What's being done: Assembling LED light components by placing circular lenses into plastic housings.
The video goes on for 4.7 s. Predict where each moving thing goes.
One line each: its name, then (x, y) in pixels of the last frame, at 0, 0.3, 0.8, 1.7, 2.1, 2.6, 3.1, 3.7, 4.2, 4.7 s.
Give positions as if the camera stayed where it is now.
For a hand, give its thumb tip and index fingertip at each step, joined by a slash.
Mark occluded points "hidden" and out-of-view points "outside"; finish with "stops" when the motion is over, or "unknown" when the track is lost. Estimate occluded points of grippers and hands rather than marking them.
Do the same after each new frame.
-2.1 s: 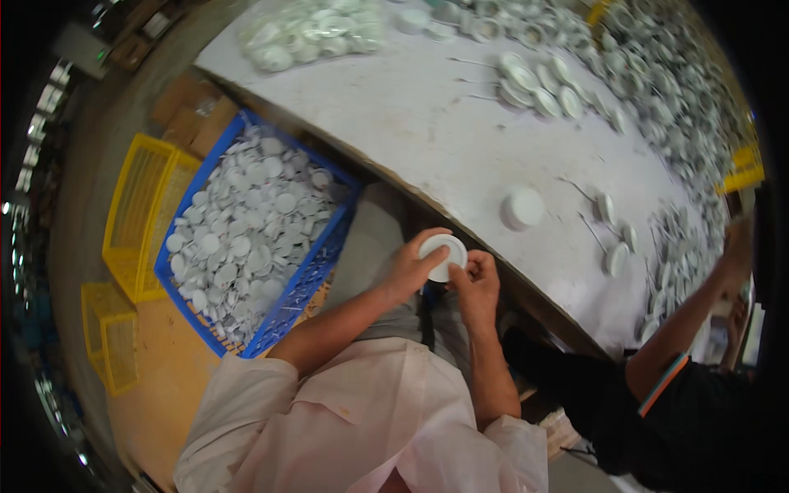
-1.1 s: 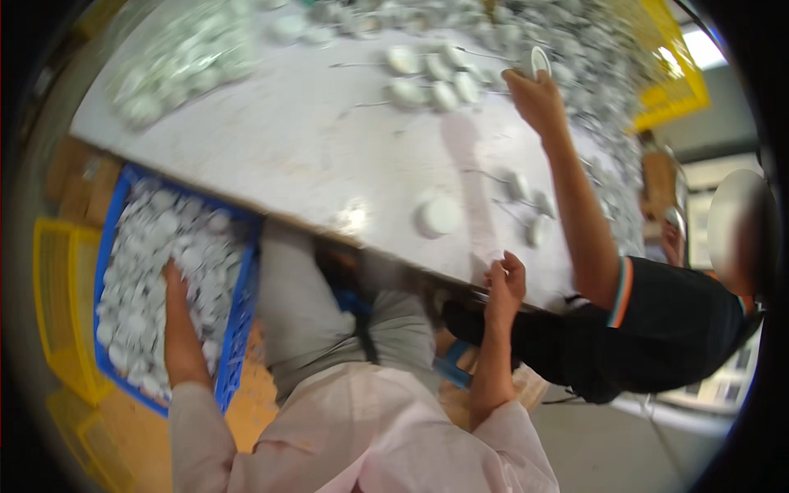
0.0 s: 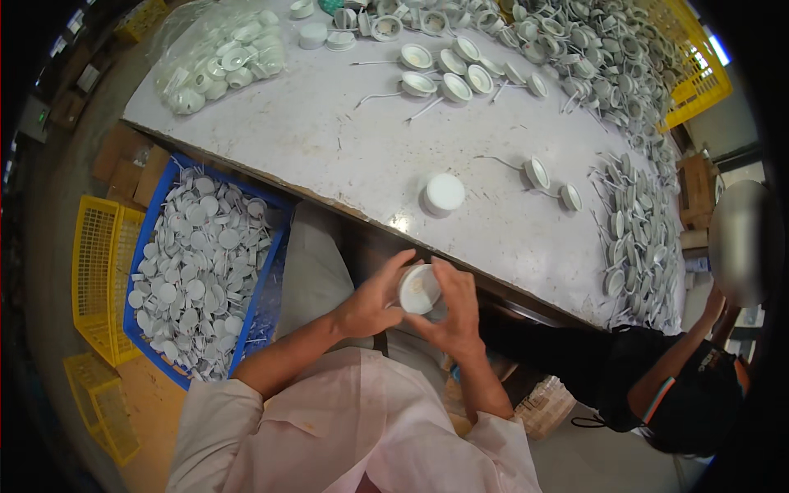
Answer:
white round LED housing with wire: (418, 288) (361, 280) (373, 280) (387, 260) (382, 261) (379, 263) (320, 243) hidden hidden hidden
white circular lens: (445, 191) (445, 191) (456, 191) (426, 251) (375, 261) (374, 264) (311, 244) hidden hidden hidden
white round LED housing with wire: hidden hidden hidden hidden hidden hidden hidden (569, 228) (569, 228) (550, 244)
left hand: (404, 313)/(417, 256) (365, 315)/(364, 262) (377, 314)/(369, 260) (390, 296)/(388, 247) (386, 272)/(384, 250) (377, 267)/(380, 252) (318, 247)/(320, 234) (215, 268)/(218, 263) (231, 274)/(236, 274) (327, 283)/(332, 270)
right hand: (414, 312)/(440, 263) (453, 212)/(470, 199) (465, 191)/(472, 203) (443, 262)/(446, 249) (399, 289)/(388, 269) (389, 289)/(381, 275) (398, 286)/(394, 269) (412, 288)/(408, 275) (550, 244)/(571, 240) (534, 248)/(570, 244)

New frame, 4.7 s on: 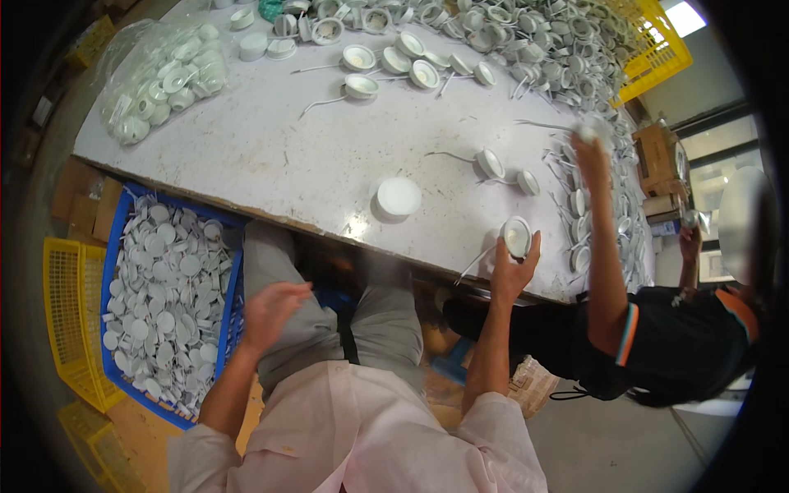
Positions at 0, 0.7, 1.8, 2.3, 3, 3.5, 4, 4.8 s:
white round LED housing with wire: (517, 237) (330, 276) (355, 263) (354, 268) (349, 271) (232, 271) hidden hidden
white circular lens: (398, 195) (398, 195) (369, 266) (349, 271) (343, 274) (227, 274) hidden hidden
left hand: (296, 301)/(299, 286) (346, 311)/(329, 258) (366, 293)/(355, 243) (356, 277)/(350, 243) (350, 278)/(345, 250) (231, 268)/(233, 266) (179, 332)/(173, 326) (225, 285)/(225, 279)
right hand: (501, 242)/(537, 234) (419, 226)/(437, 204) (400, 274)/(389, 261) (377, 296)/(361, 274) (379, 299)/(365, 278) (386, 278)/(378, 265) (380, 270)/(370, 259) (526, 223)/(547, 219)

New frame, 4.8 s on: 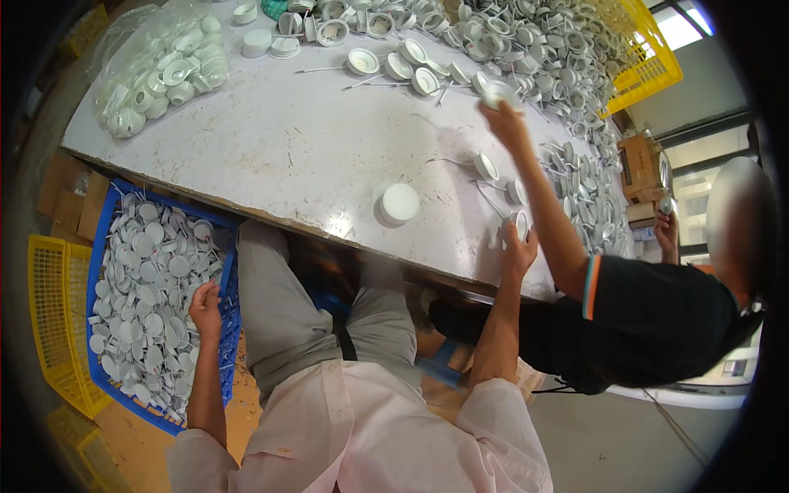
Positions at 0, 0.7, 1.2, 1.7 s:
white round LED housing with wire: (518, 227) (378, 303) (337, 305) (339, 296)
white circular lens: (401, 201) (401, 201) (396, 197) (421, 210)
left hand: (213, 292)/(212, 286) (378, 338)/(375, 276) (345, 335)/(330, 283) (349, 327)/(333, 275)
right hand: (509, 223)/(529, 219) (387, 328)/(394, 279) (404, 196)/(417, 206) (432, 206)/(426, 220)

